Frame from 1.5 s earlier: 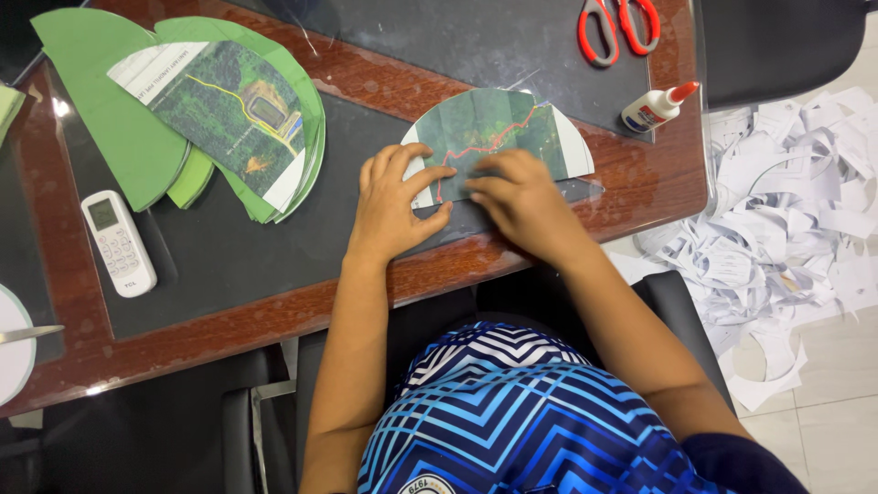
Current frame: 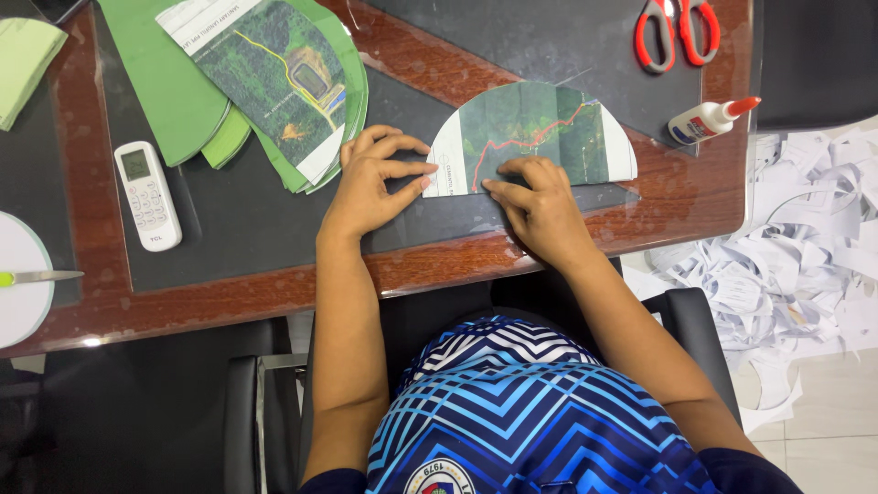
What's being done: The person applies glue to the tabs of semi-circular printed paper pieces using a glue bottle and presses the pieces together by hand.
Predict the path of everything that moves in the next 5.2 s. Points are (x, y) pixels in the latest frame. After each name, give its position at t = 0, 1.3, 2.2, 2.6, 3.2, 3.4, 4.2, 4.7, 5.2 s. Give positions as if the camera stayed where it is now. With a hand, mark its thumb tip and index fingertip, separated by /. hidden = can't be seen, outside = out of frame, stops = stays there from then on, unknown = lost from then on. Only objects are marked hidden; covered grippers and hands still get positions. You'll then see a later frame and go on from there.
left hand: (427, 188)/(434, 171) (437, 182)/(451, 171) (439, 185)/(451, 169) (440, 200)/(470, 190) (481, 202)/(478, 182) (483, 202)/(485, 179) (487, 199)/(485, 179) (507, 190)/(506, 151) (505, 195)/(484, 134)
right hand: (496, 199)/(486, 186) (494, 198)/(489, 184) (496, 198)/(491, 186) (488, 196)/(492, 187) (549, 176)/(555, 151) (579, 208)/(579, 175) (581, 191)/(588, 171) (519, 193)/(531, 178) (553, 162)/(566, 160)

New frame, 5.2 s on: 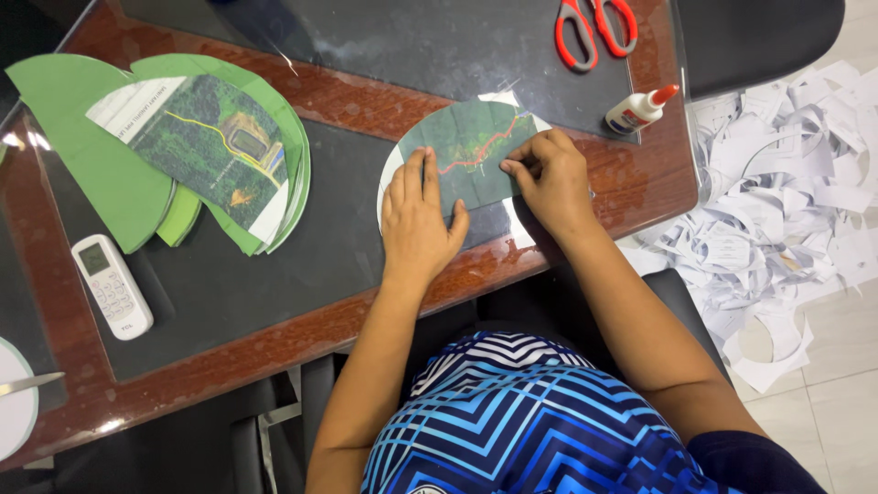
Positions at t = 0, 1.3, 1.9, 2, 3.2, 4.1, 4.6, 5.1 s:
white glue bottle with orange nozzle: (637, 111) (637, 111) (637, 111) (637, 111) (637, 111) (516, 161) (503, 165) (498, 177)
left hand: (461, 205)/(427, 152) (426, 202)/(399, 126) (428, 211)/(374, 129) (422, 208)/(380, 135) (430, 213)/(410, 165) (437, 216)/(417, 169) (440, 216)/(419, 170) (446, 226)/(419, 169)
right hand: (503, 165)/(515, 160) (466, 179)/(482, 131) (413, 120)/(426, 112) (423, 105)/(425, 94) (500, 181)/(508, 164) (515, 160)/(520, 132) (497, 169)/(511, 144) (490, 181)/(504, 155)

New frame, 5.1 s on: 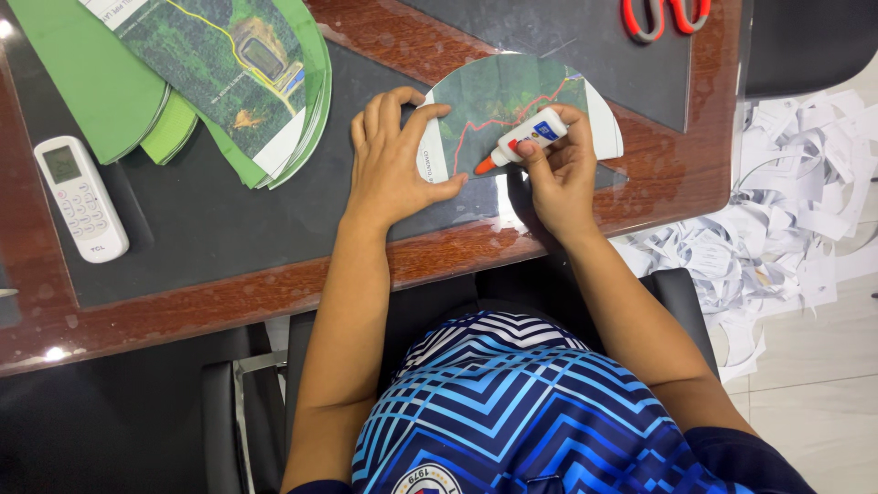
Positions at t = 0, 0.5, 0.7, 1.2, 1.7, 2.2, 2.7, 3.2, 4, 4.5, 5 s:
white glue bottle with orange nozzle: (528, 139) (527, 141) (527, 141) (527, 141) (525, 137) (524, 139) (525, 139) (525, 123) (520, 88) (515, 55) (526, 34)
right hand: (521, 141)/(540, 114) (518, 144)/(539, 117) (517, 143)/(539, 118) (516, 145)/(538, 120) (517, 139)/(537, 116) (516, 141)/(535, 118) (514, 142)/(534, 121) (515, 124)/(536, 103) (511, 85)/(533, 69) (507, 53)/(532, 36) (525, 30)/(546, 11)

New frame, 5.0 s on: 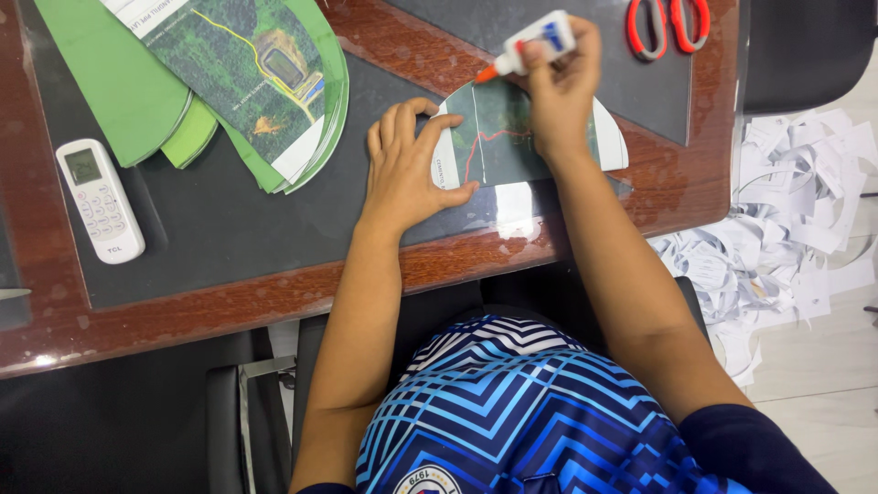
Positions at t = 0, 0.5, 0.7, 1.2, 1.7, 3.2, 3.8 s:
white glue bottle with orange nozzle: (532, 45) (638, 124) (618, 138) (614, 142) (612, 145) (606, 93) (601, 58)
right hand: (531, 40)/(552, 23) (641, 118)/(659, 105) (614, 134)/(639, 121) (602, 139)/(630, 125) (600, 141)/(628, 126) (594, 90)/(622, 77) (590, 55)/(618, 41)

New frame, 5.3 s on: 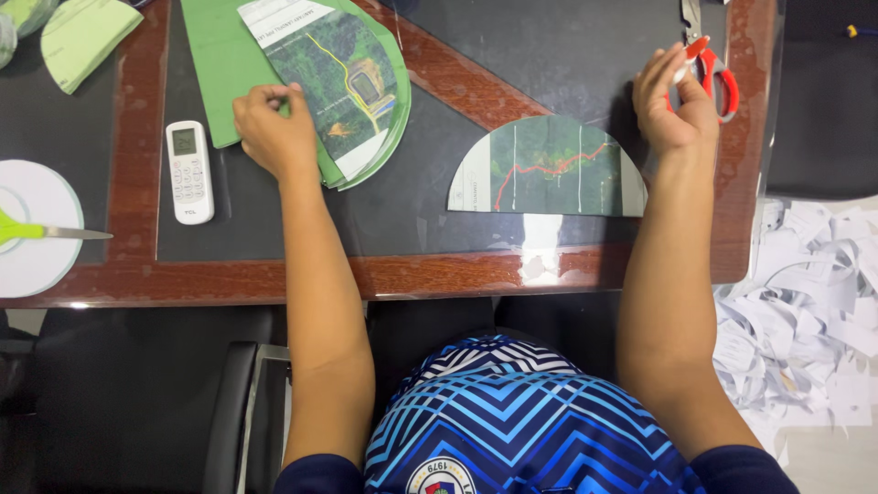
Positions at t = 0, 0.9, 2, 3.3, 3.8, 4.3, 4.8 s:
white glue bottle with orange nozzle: (676, 70) (670, 91) stops
semicircular map paper with yellow line: (327, 82) (264, 60) (557, 169) (544, 179) stops
left hand: (297, 86)/(282, 96) (202, 55)/(217, 60) (457, 176)/(456, 166) (457, 184)/(447, 180) (458, 187)/(448, 180) (458, 190)/(450, 168) (481, 230)/(467, 193)
right hand: (687, 59)/(635, 62) (564, 172)/(553, 149) (626, 196)/(648, 164) (606, 198)/(627, 165) stops

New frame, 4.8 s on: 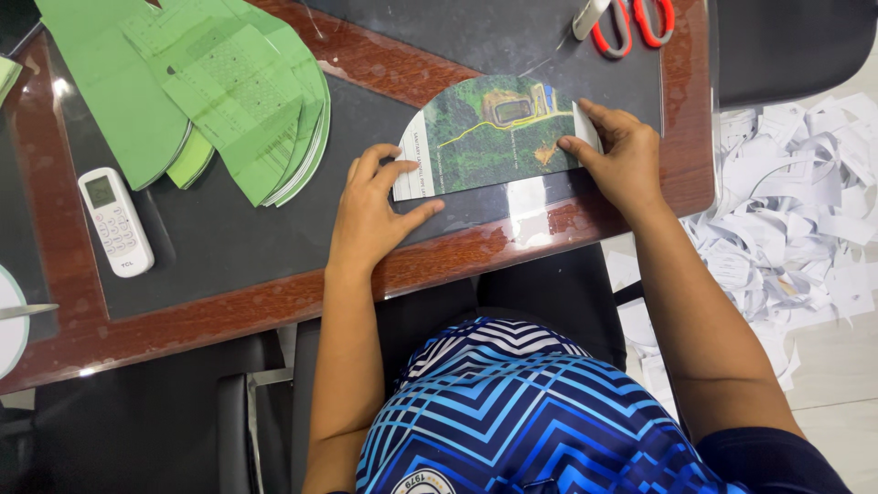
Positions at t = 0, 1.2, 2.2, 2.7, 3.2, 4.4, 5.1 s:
left hand: (436, 207)/(412, 172) (432, 197)/(425, 155) (448, 186)/(434, 146) (453, 191)/(434, 149) (454, 192)/(435, 149) (470, 185)/(501, 149) (469, 187)/(501, 151)
right hand: (564, 143)/(581, 102) (566, 130)/(581, 104) (535, 152)/(530, 133) (450, 170)/(465, 161) (440, 99)/(458, 93) (511, 151)/(533, 144) (508, 88)/(532, 83)

